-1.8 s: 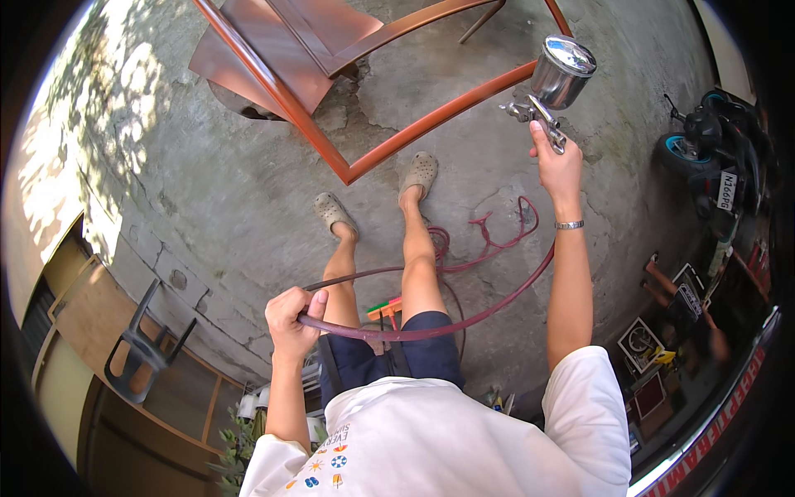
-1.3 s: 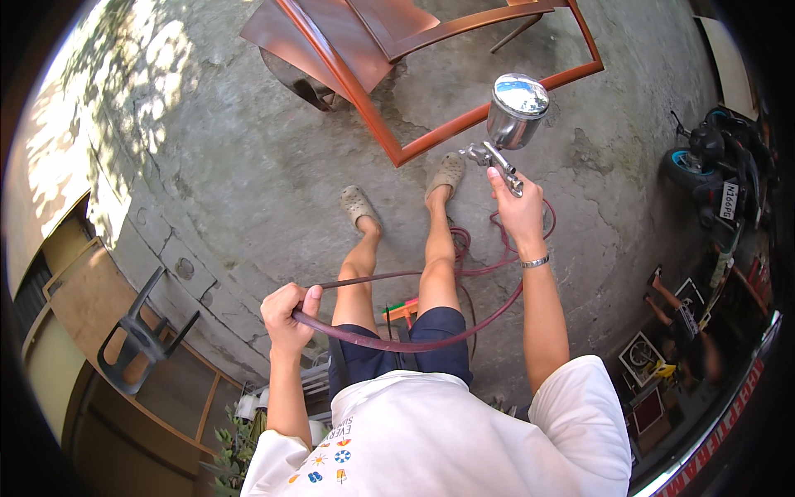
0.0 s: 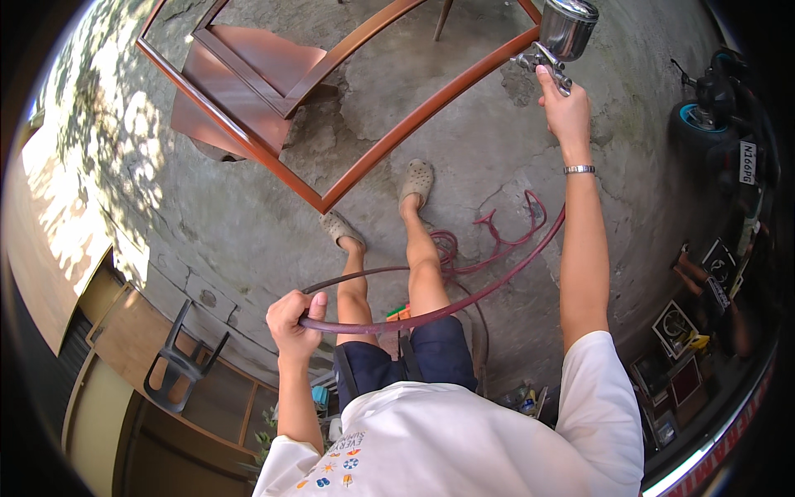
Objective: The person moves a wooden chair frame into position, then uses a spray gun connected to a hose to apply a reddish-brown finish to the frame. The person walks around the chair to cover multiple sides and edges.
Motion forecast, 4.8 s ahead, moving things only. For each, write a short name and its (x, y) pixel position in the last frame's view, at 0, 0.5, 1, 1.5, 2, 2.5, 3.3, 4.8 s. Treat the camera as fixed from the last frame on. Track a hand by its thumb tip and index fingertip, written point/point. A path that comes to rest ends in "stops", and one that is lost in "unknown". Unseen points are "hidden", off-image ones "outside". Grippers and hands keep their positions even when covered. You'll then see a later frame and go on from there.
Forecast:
silver spray gun with paint cup: (556, 45) (647, 64) (523, 149) (374, 251) (448, 193) (598, 89) (564, 61) outside
maroon air hose: (447, 309) (488, 246) (400, 357) (353, 395) (379, 374) (479, 286) (453, 327) (191, 437)
left hand: (324, 293)/(308, 313) (351, 275)/(333, 294) (295, 313)/(283, 331) (286, 334)/(273, 349) (305, 324)/(291, 340) (358, 287)/(338, 305) (323, 295)/(310, 314) (111, 358)/(120, 363)
right hand: (538, 68)/(543, 90) (620, 63)/(610, 74) (495, 179)/(493, 186) (371, 294)/(381, 288) (434, 234)/(438, 236) (576, 102)/(566, 111) (546, 90)/(545, 106) outside/(154, 485)

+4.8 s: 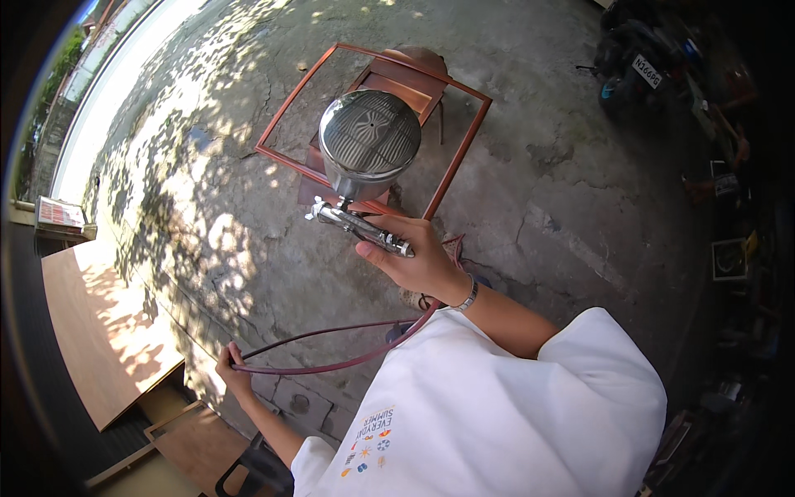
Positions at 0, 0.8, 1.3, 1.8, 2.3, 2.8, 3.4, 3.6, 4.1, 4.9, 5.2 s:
silver spray gun with paint cup: (363, 171) (340, 150) (287, 151) (220, 169) (195, 182) (206, 173) (249, 112) (263, 82) (271, 74) (211, 91) (216, 85)
maroon air hose: (342, 364) (388, 303) (332, 298) (235, 307) (219, 309) (243, 301) (252, 256) (253, 233) (252, 216) (210, 217) (212, 214)
left hand: (230, 346)/(236, 359) (341, 351)/(342, 366) (299, 332)/(299, 346) (188, 293)/(193, 299) (197, 289)/(199, 296) (224, 295)/(224, 305) (227, 258)/(227, 267) (224, 246)/(223, 257) (232, 242)/(232, 251) (216, 226)/(216, 233) (216, 227)/(217, 234)
right hand: (358, 250)/(361, 230) (353, 199)/(361, 187) (292, 197)/(300, 180) (204, 223)/(217, 218) (187, 228)/(201, 223) (201, 220)/(219, 210) (236, 150)/(250, 145) (243, 123)/(255, 121) (255, 106)/(266, 112) (199, 119)/(214, 122) (203, 115)/(219, 117)

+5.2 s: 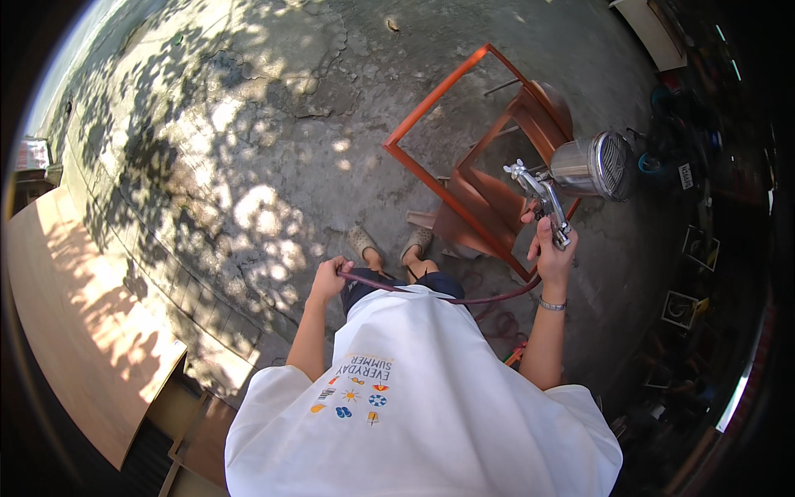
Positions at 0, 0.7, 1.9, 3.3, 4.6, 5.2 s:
silver spray gun with paint cup: (568, 178) (593, 169) (580, 146) (561, 77) (509, 90) (471, 127)
maroon air hose: (445, 299) (483, 285) (482, 264) (500, 154) (482, 173) (450, 222)
left hand: (352, 261)/(347, 268) (378, 251)/(371, 257) (382, 262)/(376, 268) (386, 207)/(381, 222) (375, 200)/(370, 226) (346, 229)/(338, 256)
right hand: (545, 216)/(534, 208) (572, 197)/(561, 196) (567, 167)/(558, 173) (549, 82)/(541, 88) (500, 101)/(496, 109) (466, 146)/(465, 153)

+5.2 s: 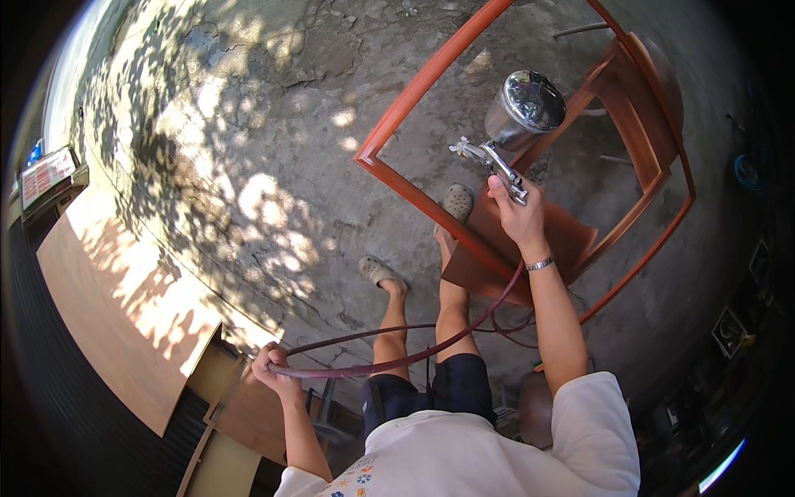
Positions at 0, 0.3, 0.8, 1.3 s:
silver spray gun with paint cup: (511, 130) (466, 174) (520, 88) (594, 16)
maroon air hose: (420, 355) (402, 379) (441, 336) (508, 240)
left hand: (270, 350)/(277, 363) (267, 357)/(276, 368) (281, 344)/(288, 359) (320, 317)/(307, 346)
right hand: (492, 176)/(494, 181) (457, 226)/(461, 220) (502, 131)/(504, 144) (574, 34)/(568, 50)

